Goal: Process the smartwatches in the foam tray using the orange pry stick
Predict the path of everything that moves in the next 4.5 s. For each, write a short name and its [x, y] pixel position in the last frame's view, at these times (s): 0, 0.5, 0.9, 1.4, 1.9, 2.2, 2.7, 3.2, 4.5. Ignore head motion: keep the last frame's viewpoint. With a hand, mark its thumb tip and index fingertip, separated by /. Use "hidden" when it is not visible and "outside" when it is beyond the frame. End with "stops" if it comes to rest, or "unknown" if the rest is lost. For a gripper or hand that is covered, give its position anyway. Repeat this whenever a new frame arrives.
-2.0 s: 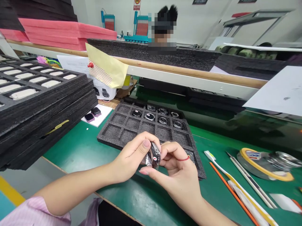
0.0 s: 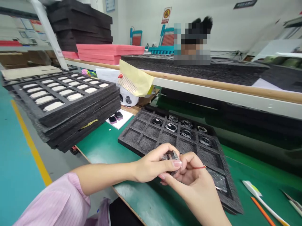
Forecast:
black smartwatch in clear film: [171, 162] [138, 145] [119, 135] [103, 126] stops
round black smartwatch: [205, 141] [205, 141] [205, 141] [205, 141] [210, 140] [213, 135] [212, 185] [216, 200] [213, 191]
long orange pry stick: [266, 215] [266, 215] [262, 210] [258, 206] [256, 203] [270, 201] outside outside outside
left hand: [187, 163]/[176, 161] [137, 123]/[131, 129] [111, 127]/[110, 122] [196, 142]/[198, 136] [211, 143]/[210, 137] [217, 143]/[215, 136] [230, 173]/[222, 185] [212, 174]/[230, 211] [208, 175]/[214, 193]
right hand: [159, 169]/[179, 169] [188, 176]/[182, 169] [214, 187]/[201, 179] [248, 178]/[238, 183] [279, 221]/[272, 221] [272, 193]/[259, 171] [267, 193]/[242, 181] [207, 205]/[218, 186] [225, 210]/[222, 198]

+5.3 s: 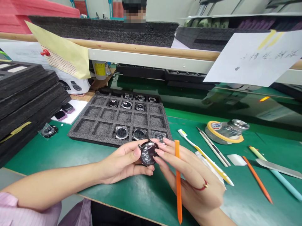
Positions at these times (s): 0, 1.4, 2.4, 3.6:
round black smartwatch: [149, 153] [150, 158] [151, 160] [149, 163]
long orange pry stick: [178, 182] [219, 177] [201, 186] [171, 187]
left hand: [143, 148]/[157, 141] [142, 141]/[162, 149] [143, 145]/[164, 154] [147, 149]/[152, 158]
right hand: [159, 156]/[155, 151] [188, 140]/[187, 145] [168, 158]/[171, 159] [142, 178]/[148, 149]

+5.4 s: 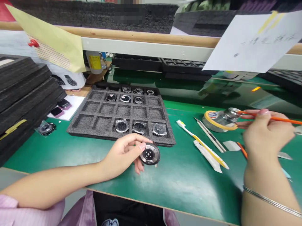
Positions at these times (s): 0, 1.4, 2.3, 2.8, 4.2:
round black smartwatch: [150, 154] [150, 151] [148, 164] [148, 163] [149, 169]
long orange pry stick: [273, 118] [260, 118] [205, 188] [192, 183] [192, 221]
left hand: [150, 143]/[150, 144] [153, 160]/[153, 141] [148, 164]/[154, 159] [152, 174]/[152, 159] [150, 177]/[151, 165]
right hand: [260, 110]/[243, 115] [251, 108]/[245, 116] [169, 166]/[169, 167] [164, 164]/[164, 171] [166, 185]/[167, 192]

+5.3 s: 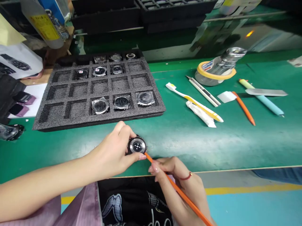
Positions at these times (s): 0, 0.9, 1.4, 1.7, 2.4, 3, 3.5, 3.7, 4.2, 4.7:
long orange pry stick: [181, 191] [197, 185] [191, 185] [193, 179] [250, 103] [285, 45] [261, 87] [206, 163] [191, 174] [186, 184]
left hand: [143, 153]/[135, 142] [144, 151]/[134, 141] [143, 151]/[133, 141] [143, 151]/[134, 140] [139, 153]/[134, 140] [140, 154]/[144, 142] [141, 153]/[144, 144] [140, 152]/[144, 142] [142, 150]/[142, 142] [142, 150]/[140, 145]
right hand: [155, 161]/[155, 171] [154, 152]/[155, 163] [153, 150]/[153, 159] [152, 147]/[152, 155] [212, 87]/[206, 86] [250, 52]/[234, 49] [211, 73]/[205, 77] [156, 145]/[158, 148] [153, 151]/[156, 157] [154, 157]/[156, 162]

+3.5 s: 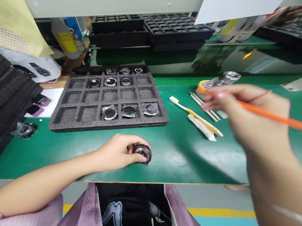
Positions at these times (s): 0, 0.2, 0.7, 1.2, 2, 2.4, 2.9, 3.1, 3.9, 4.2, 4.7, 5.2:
round black smartwatch: [142, 153] [142, 153] [141, 152] [142, 152] [142, 151] [141, 152] [142, 153] [141, 153] [142, 153] [139, 147] stops
long orange pry stick: [255, 109] [208, 172] [194, 182] [189, 192] [175, 201] [185, 196] [198, 183] [186, 173] [215, 186] [193, 188] [192, 176] [192, 167]
left hand: [146, 159]/[149, 151] [145, 159]/[149, 149] [147, 157]/[147, 149] [147, 157]/[146, 152] [147, 156]/[144, 151] [147, 156]/[145, 151] [146, 157]/[146, 151] [147, 157]/[147, 150] [147, 156]/[148, 150] [144, 151]/[148, 143] [145, 151]/[147, 146] [146, 151]/[148, 147]
right hand: [212, 93]/[207, 95] [162, 153]/[164, 155] [159, 158]/[162, 164] [159, 164]/[161, 169] [158, 172]/[158, 180] [160, 165]/[159, 172] [160, 155]/[161, 163] [156, 154]/[158, 161] [172, 160]/[171, 160] [157, 160]/[159, 164] [154, 151]/[156, 155] [156, 149]/[160, 156]

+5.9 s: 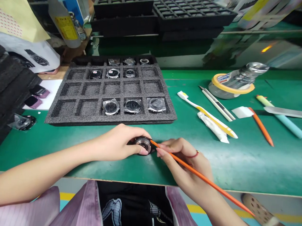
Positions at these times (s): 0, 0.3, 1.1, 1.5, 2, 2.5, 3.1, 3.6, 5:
long orange pry stick: [203, 178] [202, 176] [222, 190] outside outside [191, 178] [179, 191] [185, 182] [193, 189]
left hand: [148, 152]/[152, 147] [148, 152]/[151, 146] [145, 152]/[150, 148] [144, 151]/[152, 144] [143, 151]/[149, 141] [145, 150]/[149, 146] [146, 149]/[148, 146] [147, 148]/[149, 144] [145, 147]/[148, 143]
right hand: [158, 148]/[164, 157] [157, 148]/[163, 156] [168, 161]/[170, 166] [288, 58]/[281, 64] [251, 82]/[253, 90] [156, 150]/[160, 158] [158, 159]/[160, 166] [157, 156]/[160, 162] [158, 156]/[159, 162]

